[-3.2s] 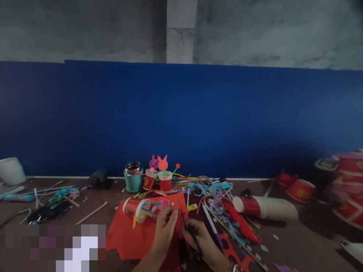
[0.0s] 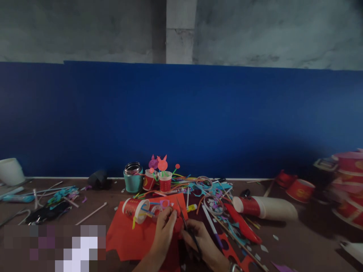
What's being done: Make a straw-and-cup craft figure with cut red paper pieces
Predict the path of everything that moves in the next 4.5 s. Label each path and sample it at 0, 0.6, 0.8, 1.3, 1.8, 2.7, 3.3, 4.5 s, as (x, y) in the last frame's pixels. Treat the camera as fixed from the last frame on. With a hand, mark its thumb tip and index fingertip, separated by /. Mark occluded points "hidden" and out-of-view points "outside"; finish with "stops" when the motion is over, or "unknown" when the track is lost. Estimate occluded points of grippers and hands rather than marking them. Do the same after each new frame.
right hand: (178, 230)/(182, 236) (178, 231)/(183, 237) (178, 230)/(181, 236) (178, 230)/(182, 236) (179, 231)/(182, 219) (180, 230)/(182, 212) (180, 231)/(180, 214) (178, 230)/(180, 217)

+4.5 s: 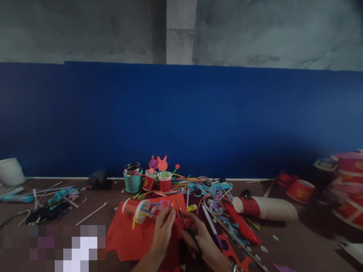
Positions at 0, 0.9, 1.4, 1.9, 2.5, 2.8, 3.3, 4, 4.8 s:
black-handled scissors: (187, 228) (187, 228) (187, 229) (186, 229) (186, 228) (186, 228) (186, 229) (194, 224) (196, 223)
small red paper piece: (178, 221) (178, 221) (178, 221) (176, 220) (177, 219) (177, 219) (177, 219) (185, 227) (185, 225)
right hand: (178, 231)/(180, 217) (180, 230)/(181, 218) (179, 230)/(180, 218) (179, 231)/(180, 220) (178, 232)/(180, 220) (178, 232)/(180, 221) (178, 231)/(180, 221) (184, 222)/(189, 225) (186, 220)/(189, 224)

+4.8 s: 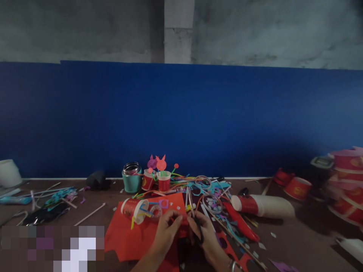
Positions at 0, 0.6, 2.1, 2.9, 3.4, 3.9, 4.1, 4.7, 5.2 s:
black-handled scissors: (195, 222) (187, 228) (187, 227) (186, 228) (194, 223) (194, 222) (194, 223) (189, 226) (186, 229)
small red paper piece: (184, 224) (176, 223) (175, 222) (176, 222) (184, 226) (183, 226) (183, 226) (177, 223) (176, 223)
left hand: (182, 216)/(182, 221) (175, 209)/(174, 217) (173, 208)/(172, 214) (173, 208)/(173, 215) (184, 217)/(182, 222) (184, 216)/(183, 217) (184, 217)/(183, 217) (176, 209)/(176, 213) (175, 209)/(174, 214)
right hand: (185, 219)/(188, 222) (177, 231)/(181, 235) (179, 228)/(181, 232) (176, 230)/(181, 235) (184, 221)/(188, 224) (183, 221)/(188, 224) (183, 222)/(188, 224) (180, 225)/(183, 229) (176, 230)/(180, 235)

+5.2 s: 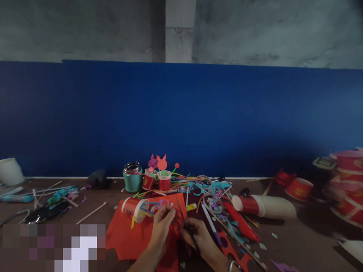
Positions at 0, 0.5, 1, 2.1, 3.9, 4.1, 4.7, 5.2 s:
black-handled scissors: (187, 228) (187, 229) (187, 229) (182, 220) (200, 221) (202, 218) (203, 255) (197, 248)
small red paper piece: (177, 222) (177, 222) (177, 222) (170, 213) (166, 224) hidden hidden hidden
left hand: (176, 209)/(175, 213) (177, 209)/(175, 214) (177, 209)/(175, 214) (171, 212)/(173, 215) (166, 230)/(172, 228) unknown
right hand: (177, 230)/(181, 234) (176, 232)/(181, 236) (176, 232)/(181, 235) (189, 236)/(182, 219) (210, 231)/(202, 222) (206, 229)/(201, 218) (204, 270)/outside (198, 262)/(199, 266)

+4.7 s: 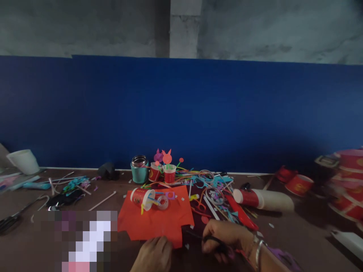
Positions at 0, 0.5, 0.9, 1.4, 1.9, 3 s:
black-handled scissors: (205, 240) (199, 233) (191, 228) (186, 226) (184, 222) (183, 225)
right hand: (206, 251)/(207, 255) (200, 245)/(201, 248) (195, 241)/(198, 242) (189, 239)/(192, 239) (187, 231)/(188, 237) (182, 227)/(184, 237)

